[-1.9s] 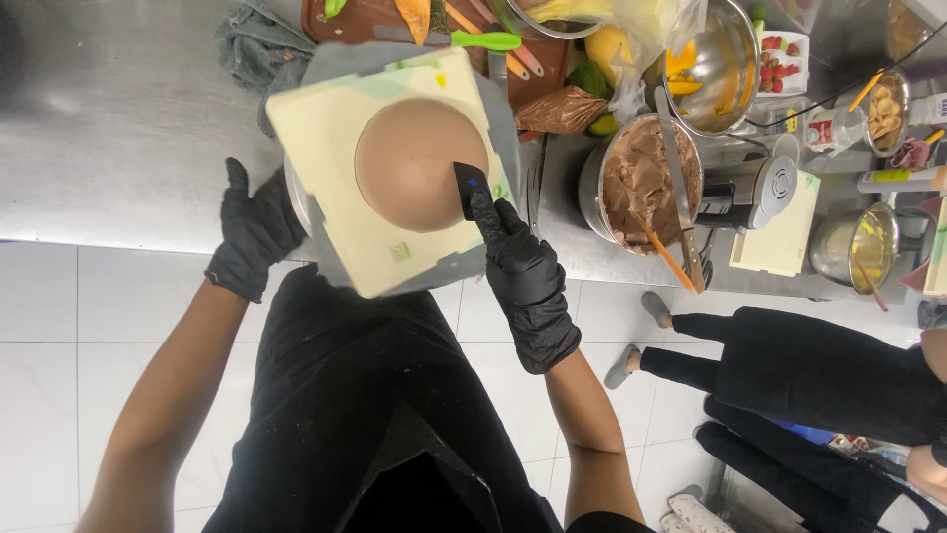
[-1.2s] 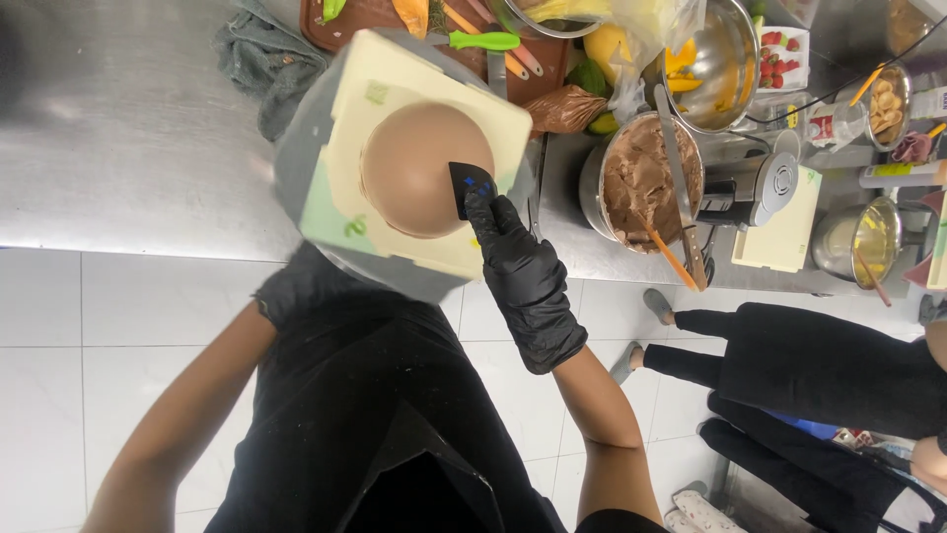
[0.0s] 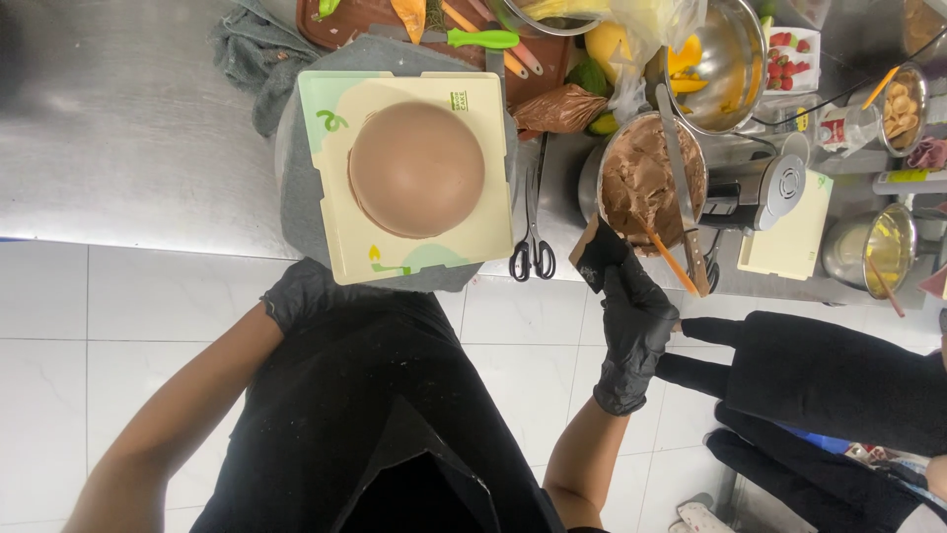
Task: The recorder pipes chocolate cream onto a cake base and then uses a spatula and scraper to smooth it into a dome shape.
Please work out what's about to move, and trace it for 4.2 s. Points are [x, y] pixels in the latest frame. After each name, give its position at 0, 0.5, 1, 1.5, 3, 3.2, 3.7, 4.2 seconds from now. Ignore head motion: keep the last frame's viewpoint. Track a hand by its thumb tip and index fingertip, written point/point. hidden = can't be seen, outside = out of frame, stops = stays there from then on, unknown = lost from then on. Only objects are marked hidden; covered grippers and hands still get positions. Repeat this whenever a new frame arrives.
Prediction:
chocolate dome cake on square board: [416, 170] [415, 163] [411, 155] [412, 151] [421, 152] stops
black plastic scraper: [596, 253] [553, 251] [511, 236] [491, 213] stops
left hand: [366, 292]/[384, 273] [245, 192]/[317, 190] [224, 162]/[288, 161] [240, 168]/[296, 169] [271, 193]/[333, 195] [272, 189]/[338, 184] [266, 190]/[334, 187] [258, 188]/[324, 190]
right hand: [611, 271]/[622, 254] [577, 261]/[577, 250] [532, 238]/[527, 231] [508, 216]/[509, 214] stops

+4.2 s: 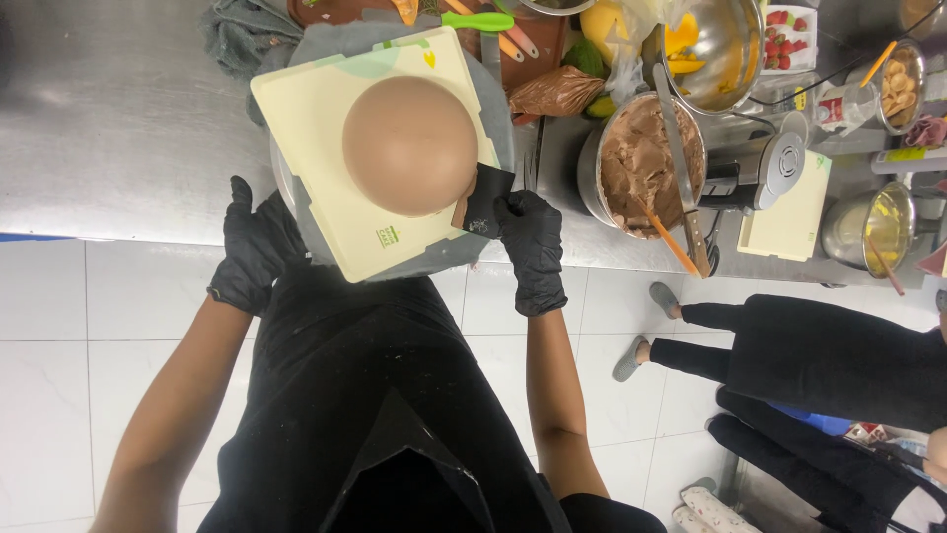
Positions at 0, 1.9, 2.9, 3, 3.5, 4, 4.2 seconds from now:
chocolate dome cake on square board: [410, 147] [399, 150] [377, 125] [377, 125] [414, 127] [436, 96] [434, 84]
black plastic scraper: [484, 200] [656, 225] [694, 131] [705, 120] [691, 168] stops
turntable covered with grey mat: [392, 157] [389, 157] [407, 139] stops
left hand: [248, 183]/[315, 183] [235, 192]/[306, 188] [200, 166]/[271, 151] [195, 165]/[273, 147] [290, 190]/[286, 185] [328, 179]/[340, 171] [317, 155]/[332, 155]
right hand: [497, 200]/[503, 210] [669, 243]/[674, 235] [700, 132]/[710, 122] [711, 127]/[720, 116] [678, 157]/[683, 149] [545, 204]/[519, 221] [556, 192]/[533, 200]

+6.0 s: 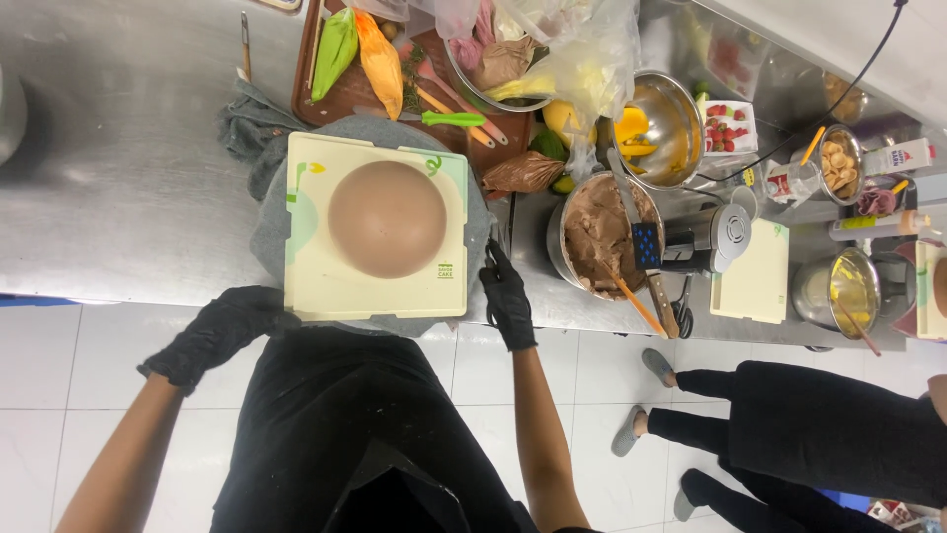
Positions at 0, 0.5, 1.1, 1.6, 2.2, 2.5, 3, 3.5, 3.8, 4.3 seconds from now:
chocolate dome cake on square board: [386, 219] [386, 219] [386, 219] [386, 219] [386, 219] [386, 219] [386, 219] [404, 228] stops
turntable covered with grey mat: [371, 227] [371, 227] [371, 227] [371, 227] [371, 227] [371, 227] [371, 227] [390, 236] stops
long metal spatula with wooden handle: [485, 230] [543, 324] [508, 380] [411, 377] [262, 493] [275, 516] hidden hidden hidden hidden
grey wiping cloth: [254, 126] [280, 135] [281, 101] [182, 97] [93, 456] [197, 483] [358, 406] [465, 318] [431, 328] [468, 303]
left hand: [286, 320]/[288, 314] [260, 117]/[255, 89] [258, 40]/[251, 38] [157, 16]/[135, 7] [225, 512]/[240, 453] [101, 526]/[49, 470] [348, 352]/[363, 336] [395, 328]/[401, 326] [385, 326]/[394, 323] [380, 329]/[389, 330]
right hand: [482, 267]/[488, 242] [511, 376]/[513, 360] [503, 412]/[506, 376] [454, 425]/[442, 404] [289, 451]/[277, 461] [329, 470]/[323, 472] [353, 421]/[363, 371] [462, 337]/[479, 301] [432, 348]/[446, 312] [466, 321]/[475, 289]

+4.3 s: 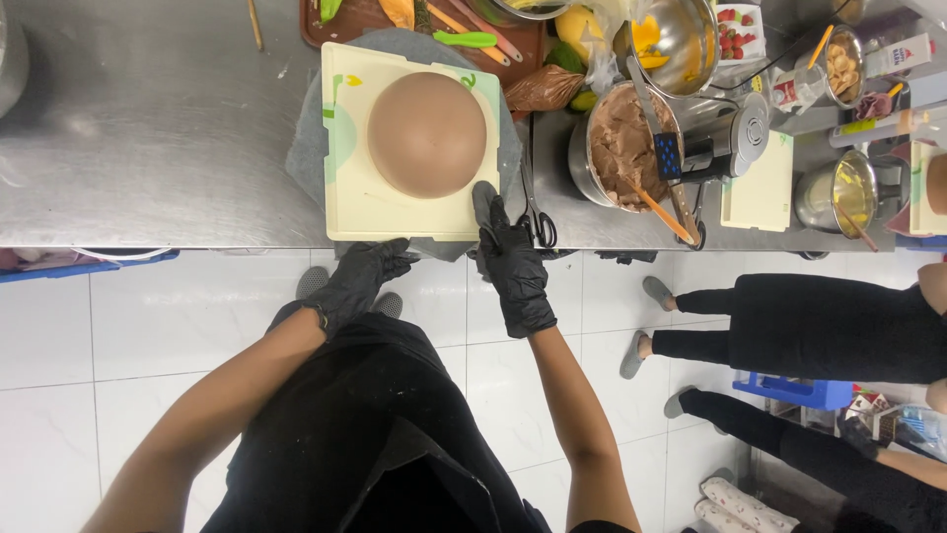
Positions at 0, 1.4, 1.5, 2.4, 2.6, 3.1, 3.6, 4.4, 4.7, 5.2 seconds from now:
long metal spatula with wooden handle: hidden [511, 376] [505, 381] hidden hidden hidden hidden [555, 356] [556, 363] [541, 374]
grey wiping cloth: [487, 212] [448, 235] [440, 239] [466, 236] [463, 234] [484, 200] [485, 202] [476, 212] [472, 217] [455, 224]
left hand: [402, 242]/[410, 245] [434, 258]/[444, 260] [436, 269]/[443, 272] [404, 251]/[400, 248] [409, 253]/[408, 250] [393, 248]/[389, 241] [392, 246]/[378, 250] [403, 251]/[394, 249] [412, 252]/[398, 257] [430, 258]/[427, 259]
right hand: [485, 232]/[494, 197] [446, 282]/[453, 236] [434, 293]/[446, 236] [459, 268]/[470, 225] [463, 257]/[472, 212] [483, 228]/[490, 186] [491, 233]/[490, 191] [486, 249]/[480, 198] [483, 252]/[477, 199] [466, 260]/[461, 211]

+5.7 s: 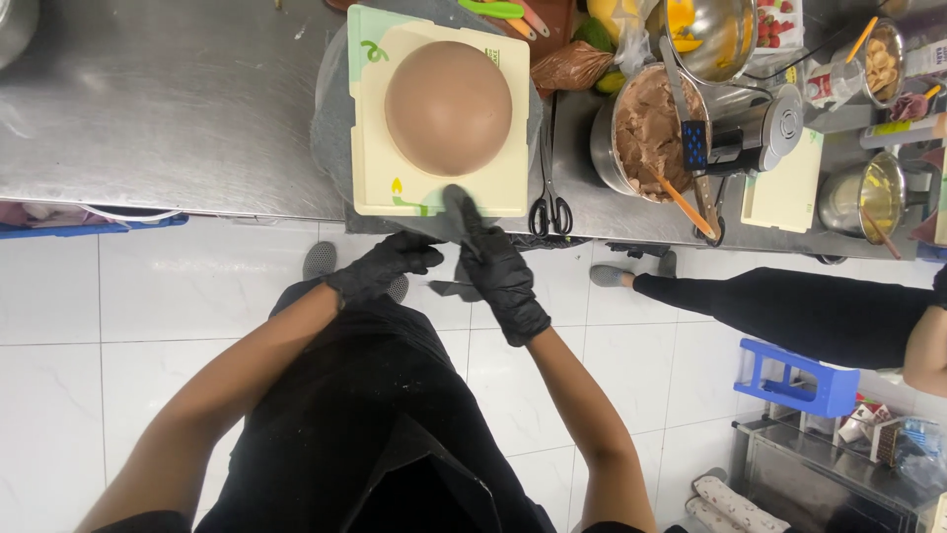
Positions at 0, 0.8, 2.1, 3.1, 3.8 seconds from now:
long metal spatula with wooden handle: hidden hidden [547, 349] [531, 362] [538, 364]
grey wiping cloth: [460, 216] [456, 218] [489, 199] [461, 211] [481, 214]
left hand: [428, 257]/[437, 247] [405, 223]/[410, 223] [414, 228]/[416, 225] [438, 236]/[444, 236] [425, 247]/[431, 239]
right hand: [463, 251]/[468, 197] [463, 252]/[464, 198] [482, 237]/[494, 183] [468, 248]/[467, 190] [475, 242]/[489, 195]

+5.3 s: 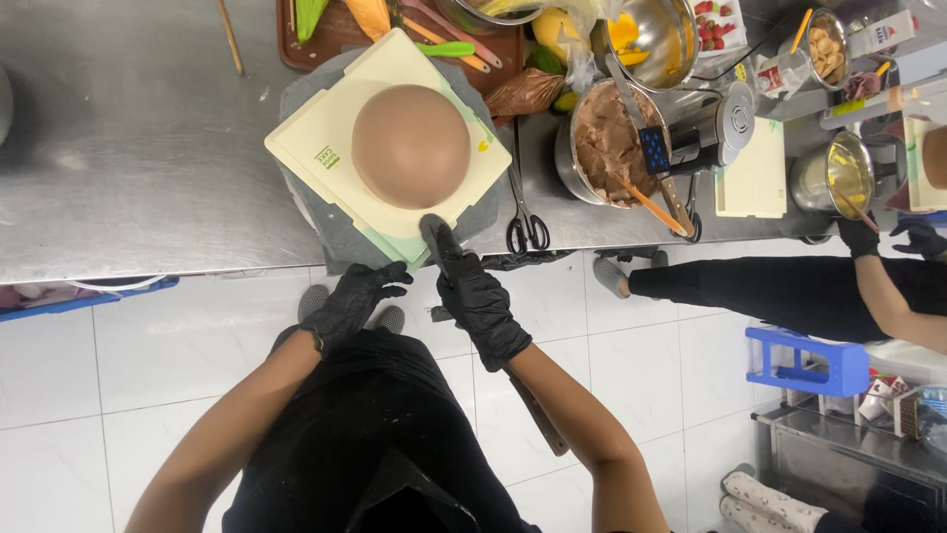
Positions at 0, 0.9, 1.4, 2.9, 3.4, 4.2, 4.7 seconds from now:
chocolate dome cake on square board: [410, 147] [390, 142] stops
turntable covered with grey mat: [392, 158] [373, 155] stops
long metal spatula with wooden handle: [518, 382] hidden hidden hidden [520, 493] [541, 514] [521, 478]
grey wiping cloth: [438, 241] [452, 328] [470, 340] [458, 360] [513, 353] [542, 364] [550, 342]
left hand: [398, 268]/[407, 273] [437, 340]/[445, 328] [442, 339]/[443, 341] [451, 320]/[451, 314] [511, 333]/[523, 319] [540, 349]/[557, 332] [555, 388]/[575, 361]
right hand: [445, 282]/[444, 228] [456, 324]/[449, 305] [494, 337]/[479, 331] [487, 405]/[475, 390] [556, 396]/[513, 395] [535, 406]/[556, 369] [534, 403]/[546, 389]

